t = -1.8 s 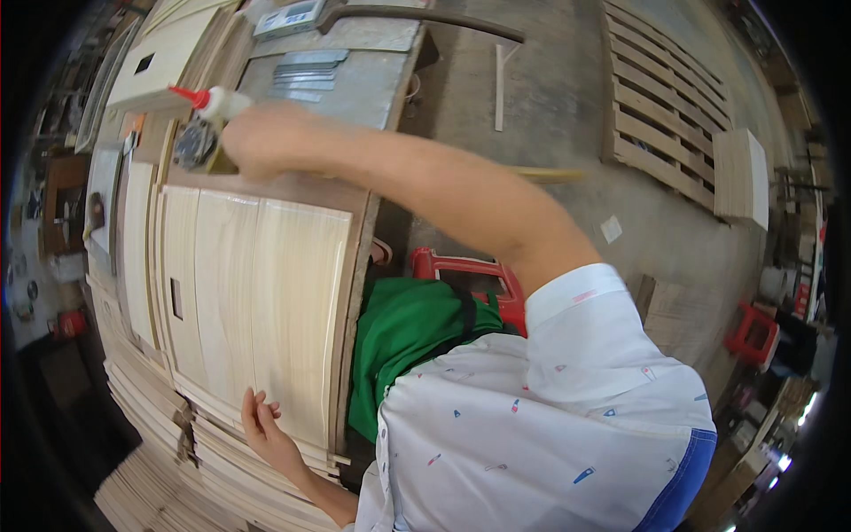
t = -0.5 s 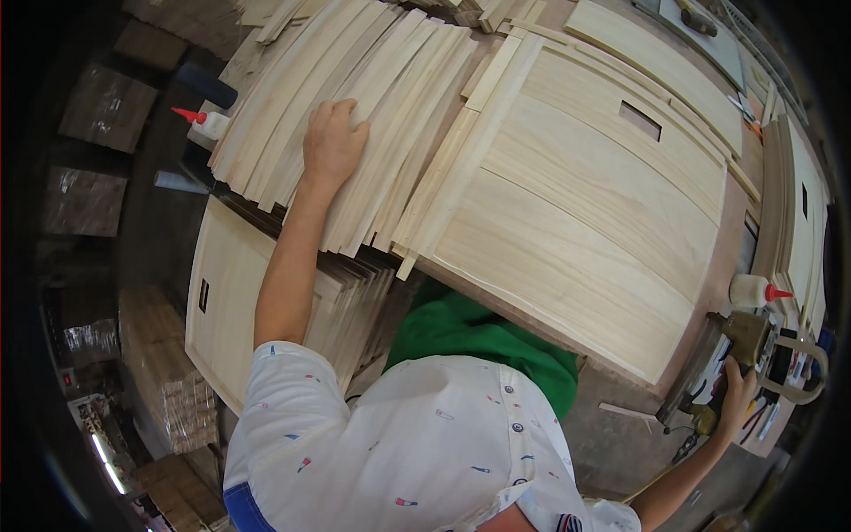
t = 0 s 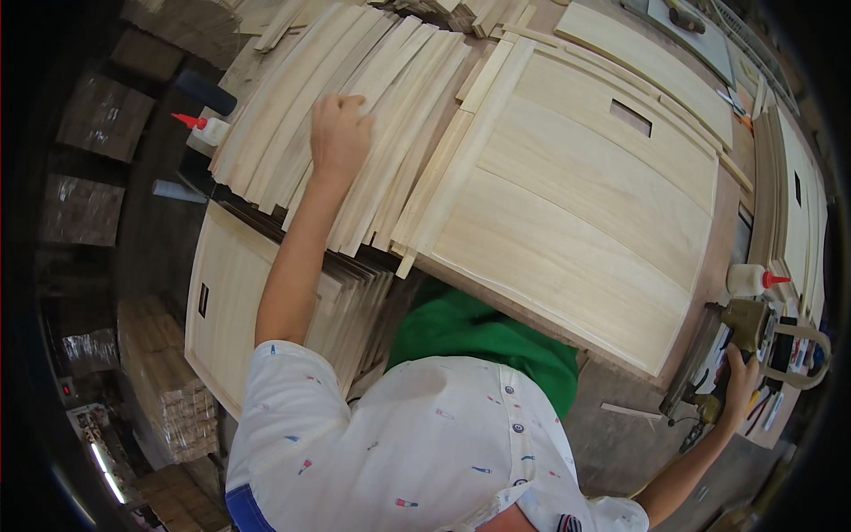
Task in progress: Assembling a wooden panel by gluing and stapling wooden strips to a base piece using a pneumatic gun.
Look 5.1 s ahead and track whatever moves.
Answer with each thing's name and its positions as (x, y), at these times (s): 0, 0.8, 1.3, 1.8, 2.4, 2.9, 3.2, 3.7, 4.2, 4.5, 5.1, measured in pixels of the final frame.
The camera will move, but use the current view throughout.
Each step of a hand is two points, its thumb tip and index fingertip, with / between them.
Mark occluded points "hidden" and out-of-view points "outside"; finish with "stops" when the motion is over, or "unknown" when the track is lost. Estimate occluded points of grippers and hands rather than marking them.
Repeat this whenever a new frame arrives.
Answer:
olive-green pneumatic staple gun: (734, 346) (732, 345) (730, 343) (731, 344) (730, 347) (709, 366) (732, 318) (741, 313) (742, 309) (731, 345) (733, 340)
thin pale wooden strip: (356, 113) (395, 115) (480, 140) (496, 147) (593, 187) (680, 330) (721, 454) hidden hidden hidden hidden
left hand: (369, 116)/(357, 99) (400, 129)/(393, 118) (456, 155)/(493, 134) (475, 161)/(521, 150) (592, 193)/(595, 173) (530, 391)/(540, 377) (689, 441)/(678, 428) (682, 492)/(702, 477) (576, 292)/(591, 284) (439, 202)/(442, 187) (388, 156)/(377, 132)
right hand: (734, 345)/(733, 353) (734, 346)/(732, 354) (730, 346)/(729, 352) (729, 346)/(728, 351) (726, 346)/(726, 354) (723, 336)/(721, 342) (718, 337)/(722, 337) (721, 336)/(719, 336) (721, 331)/(717, 337) (729, 353)/(733, 336) (733, 344)/(732, 352)

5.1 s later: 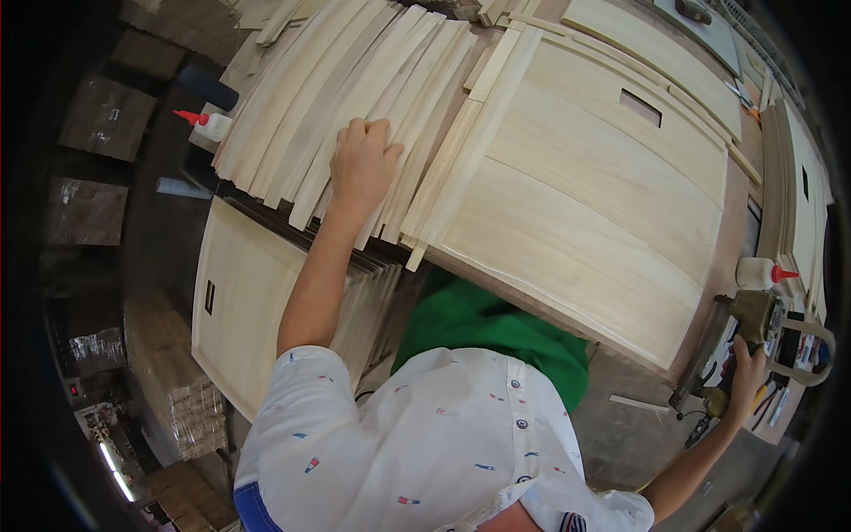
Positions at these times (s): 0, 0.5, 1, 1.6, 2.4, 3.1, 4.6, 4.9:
olive-green pneumatic staple gun: (742, 335) (743, 336) (741, 335) (742, 334) (745, 344) (744, 328) (720, 385) (713, 410)
thin pale wooden strip: (375, 120) (376, 120) (409, 128) (529, 193) (581, 312) (553, 294) (591, 322) (582, 308)
left hand: (397, 147)/(385, 123) (382, 128)/(376, 122) (396, 130)/(402, 127) (506, 209)/(515, 184) (560, 311)/(585, 303) (544, 302)/(566, 289) (640, 350)/(653, 349) (639, 349)/(650, 349)
right hand: (742, 338)/(741, 347) (742, 339)/(742, 343) (742, 340)/(740, 346) (739, 335)/(738, 342) (751, 342)/(752, 339) (746, 330)/(743, 345) (740, 343)/(743, 336) (710, 404)/(709, 407)

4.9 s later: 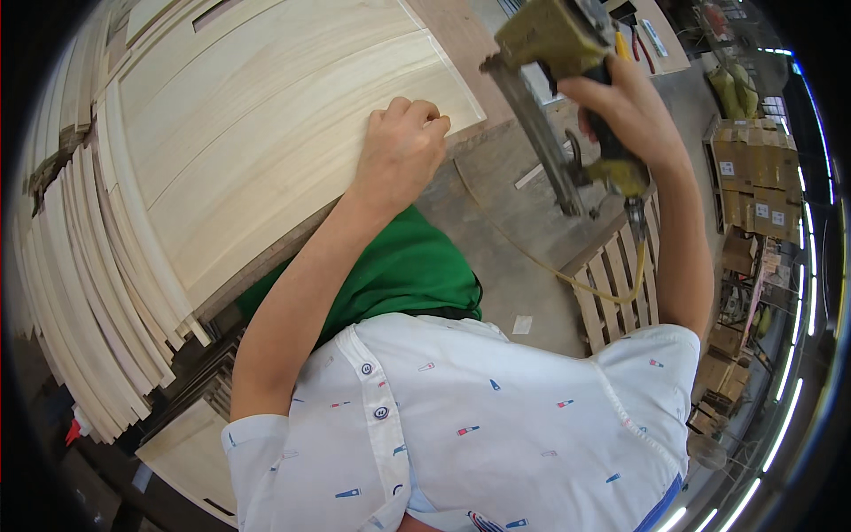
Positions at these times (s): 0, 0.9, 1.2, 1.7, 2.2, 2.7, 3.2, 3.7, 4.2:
olive-green pneumatic staple gun: (578, 86) (574, 117) (570, 129) (286, 183) (216, 244) (205, 263) (341, 165) (539, 86) (530, 35)
thin pale wooden strip: (339, 186) (319, 195) (303, 207) (253, 235) (262, 220) (264, 223) (276, 222) (326, 197) (326, 197)
left hand: (437, 140)/(445, 126) (427, 140)/(427, 132) (298, 231)/(283, 189) (202, 296)/(188, 280) (201, 291)/(191, 277) (208, 283)/(198, 269) (202, 300)/(189, 283) (199, 305)/(186, 284) (196, 322)/(185, 300)
right hand: (564, 85)/(572, 89) (570, 134)/(576, 125) (557, 152)/(561, 138) (280, 239)/(293, 200) (220, 297)/(231, 260) (216, 290)/(217, 259) (337, 222)/(347, 191) (541, 102)/(546, 94) (537, 20)/(540, 31)

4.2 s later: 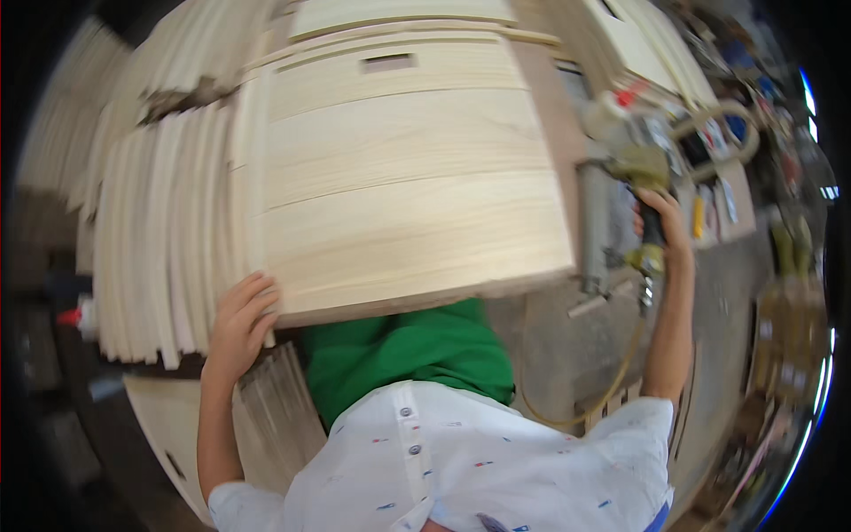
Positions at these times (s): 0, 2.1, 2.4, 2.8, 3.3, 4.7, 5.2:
thin pale wooden strip: hidden (562, 95) (601, 116) (582, 139) (564, 136) (553, 158) (559, 148)
left hand: (272, 314)/(274, 293) (537, 234)/(534, 213) (559, 135)/(557, 110) (562, 116)/(565, 97) (556, 125)/(560, 113) (546, 120)/(548, 108) (551, 127)/(554, 117)
right hand: (646, 191)/(644, 200) (557, 148)/(554, 133) (608, 196)/(609, 179) (580, 208)/(602, 182) (570, 207)/(589, 181) (624, 179)/(638, 176) (636, 202)/(636, 209)

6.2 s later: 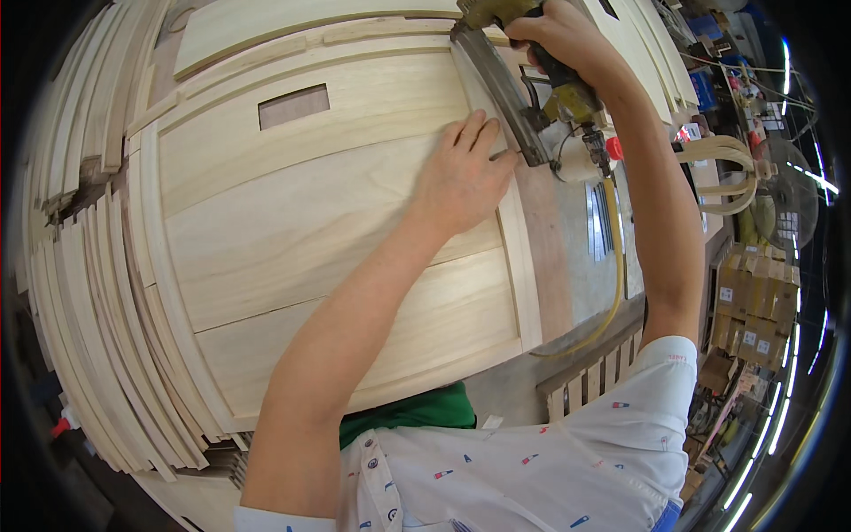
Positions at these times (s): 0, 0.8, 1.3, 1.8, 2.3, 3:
olive-green pneumatic staple gun: (525, 53) (622, 395) (600, 441) (592, 433) (627, 374) (549, 106)
thin pale wooden strip: (509, 193) (507, 219) (502, 208) (509, 210) stops
left hand: (506, 171)/(510, 157) (521, 293)/(536, 284) (519, 302)/(534, 290) (524, 301)/(541, 291) (330, 193)/(316, 154) (293, 196)/(272, 158)
right hand: (514, 28)/(522, 39) (618, 364)/(620, 361) (587, 400)/(594, 387) (578, 397)/(589, 388) (619, 348)/(620, 345) (536, 59)/(536, 68)

